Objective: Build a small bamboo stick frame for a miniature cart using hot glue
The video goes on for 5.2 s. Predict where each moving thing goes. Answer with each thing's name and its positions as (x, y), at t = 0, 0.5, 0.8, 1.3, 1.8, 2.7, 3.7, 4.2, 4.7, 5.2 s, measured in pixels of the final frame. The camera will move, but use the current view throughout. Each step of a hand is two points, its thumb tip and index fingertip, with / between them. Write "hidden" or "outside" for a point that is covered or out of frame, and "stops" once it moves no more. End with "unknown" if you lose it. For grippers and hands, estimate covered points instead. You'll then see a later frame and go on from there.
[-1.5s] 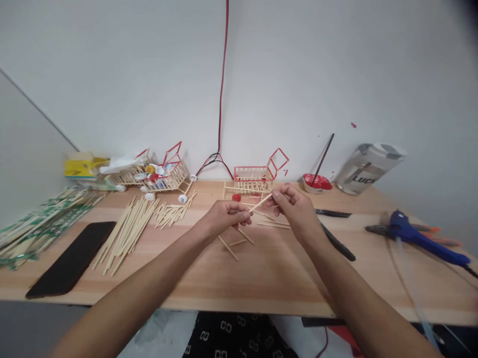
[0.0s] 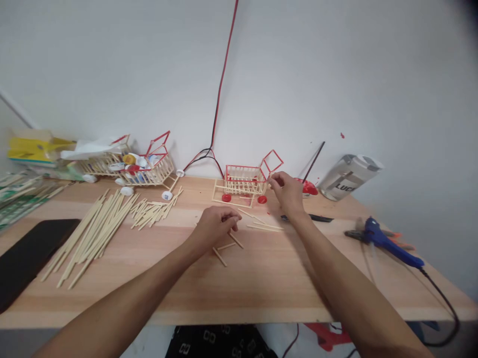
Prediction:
U-shaped bamboo stick frame: (226, 246) (226, 246) (226, 246) (224, 243) (221, 244) (222, 244) (215, 240) (215, 237) (213, 238) (211, 234)
short bamboo stick: (267, 187) (266, 187) (271, 193) (268, 251) (259, 248) (264, 254) stops
left hand: (239, 218)/(241, 224) (238, 220)/(241, 225) (231, 215)/(237, 215) (228, 227)/(235, 232) (228, 230)/(229, 235) (213, 238)/(214, 241) (202, 217)/(203, 218) (202, 219)/(203, 214) (204, 213)/(198, 219) (200, 209)/(198, 218)
right hand: (271, 179)/(270, 182) (270, 179)/(270, 182) (276, 182)/(276, 186) (262, 237)/(264, 243) (259, 242)/(262, 246) (263, 242)/(266, 248) (234, 241)/(236, 241) (239, 235)/(238, 238) (236, 231)/(237, 234) (234, 226)/(234, 230)

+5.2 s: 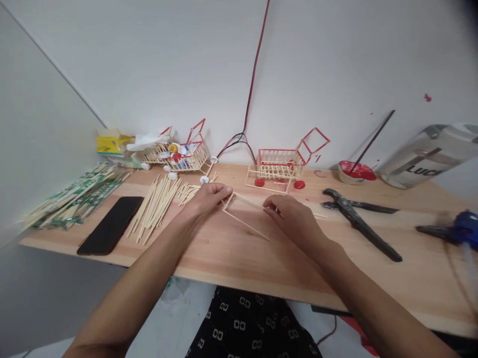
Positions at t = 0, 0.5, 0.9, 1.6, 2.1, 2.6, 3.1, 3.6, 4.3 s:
U-shaped bamboo stick frame: (247, 213) (249, 213) (249, 224) (253, 220) (255, 215) stops
short bamboo stick: (303, 237) (303, 237) (303, 237) (303, 237) (303, 237) (303, 237) (303, 237) (303, 237) (297, 228)
left hand: (235, 190)/(233, 198) (238, 203)/(238, 201) (252, 206)/(253, 204) (252, 210)/(259, 213) (256, 205)/(256, 202) (257, 192)/(263, 191) (252, 186)/(260, 185) (252, 187)/(260, 186) (252, 190)/(255, 191)
right hand: (269, 209)/(269, 212) (268, 208)/(268, 214) (261, 209)/(261, 213) (296, 220)/(299, 225) (285, 218)/(279, 219) (274, 195)/(274, 204) (267, 190)/(268, 201) (269, 191)/(268, 201) (302, 228)/(305, 233)

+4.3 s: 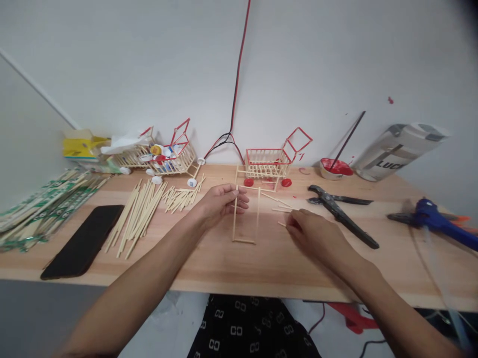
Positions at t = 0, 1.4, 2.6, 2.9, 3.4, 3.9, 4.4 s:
short bamboo stick: (287, 227) (256, 187) (256, 187) (256, 187) (256, 188) (281, 212) (292, 234)
left hand: (242, 192)/(245, 193) (251, 193)/(254, 195) (250, 194)/(255, 195) (251, 194)/(255, 195) (252, 194)/(255, 195) (249, 194)/(251, 194) (248, 195)/(249, 193)
right hand: (291, 226)/(294, 231) (257, 189)/(259, 190) (255, 191)/(259, 192) (255, 191)/(259, 192) (254, 190)/(259, 191) (286, 211)/(290, 216) (309, 225)/(313, 230)

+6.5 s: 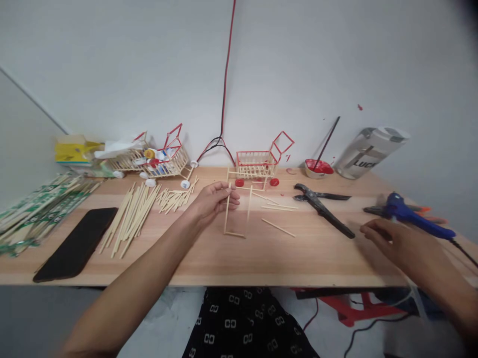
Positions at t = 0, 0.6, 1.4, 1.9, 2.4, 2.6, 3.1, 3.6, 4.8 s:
U-shaped bamboo stick frame: (238, 212) (247, 198) (238, 209) (239, 209) (239, 209) (239, 209) (241, 210) (241, 210) (248, 200)
left hand: (233, 190)/(234, 189) (237, 182)/(240, 180) (234, 193)/(237, 192) (236, 194)/(238, 194) (236, 194)/(238, 194) (236, 194)/(238, 194) (238, 194)/(239, 194) (237, 195)/(240, 194) (240, 182)/(245, 179)
right hand: (363, 228)/(367, 234) (304, 208)/(301, 177) (247, 218)/(231, 180) unknown

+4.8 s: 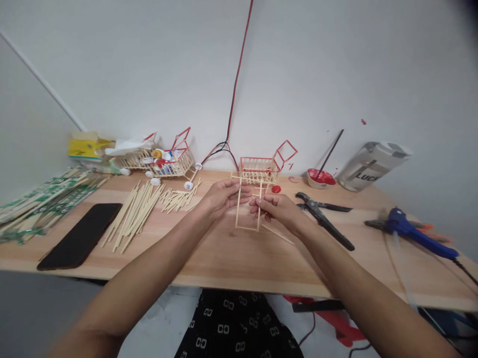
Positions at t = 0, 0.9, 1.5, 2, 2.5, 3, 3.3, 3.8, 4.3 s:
U-shaped bamboo stick frame: (249, 205) (243, 215) (244, 217) (250, 218) (249, 216) (248, 214) (252, 201) (245, 186) (243, 191)
black cutting pliers: (322, 216) (324, 214) (336, 201) (330, 178) (290, 158) (265, 162) (279, 154) (269, 169) (267, 175)
left hand: (243, 186)/(248, 184) (242, 194)/(246, 193) (247, 193)/(248, 193) (254, 195)/(258, 198) (252, 193)/(256, 197) (252, 193)/(250, 201) (250, 188)/(253, 194) (246, 185)/(251, 187) (247, 191)/(251, 190)
right hand: (254, 201)/(252, 208) (321, 217)/(328, 216) (344, 214)/(346, 210) (323, 196)/(309, 184) (288, 185)/(277, 183) (269, 186)/(258, 175) (279, 180)/(273, 180) (290, 200)/(274, 178) (280, 206)/(275, 184)

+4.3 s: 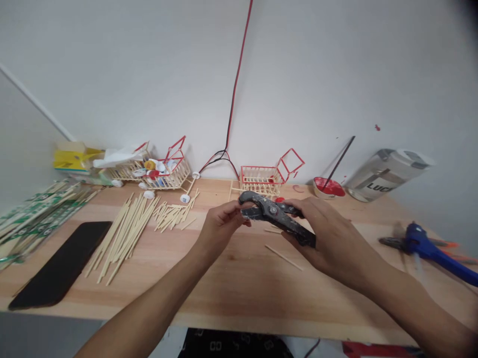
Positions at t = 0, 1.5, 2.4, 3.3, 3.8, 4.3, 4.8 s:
U-shaped bamboo stick frame: (245, 215) (249, 218) (246, 223) (229, 221) stops
black cutting pliers: (276, 216) (279, 225) (275, 231) (275, 234) (272, 235) (270, 234) (269, 230)
left hand: (250, 215)/(254, 213) (251, 222)/(262, 214) (249, 224)/(256, 233) (249, 225)/(259, 221) (247, 226)/(258, 223) stops
right hand: (288, 233)/(282, 206) (279, 243)/(277, 238) (277, 248)/(271, 244) (274, 250)/(284, 258) (271, 249)/(282, 258) (270, 248)/(281, 256) (268, 245)/(279, 249)

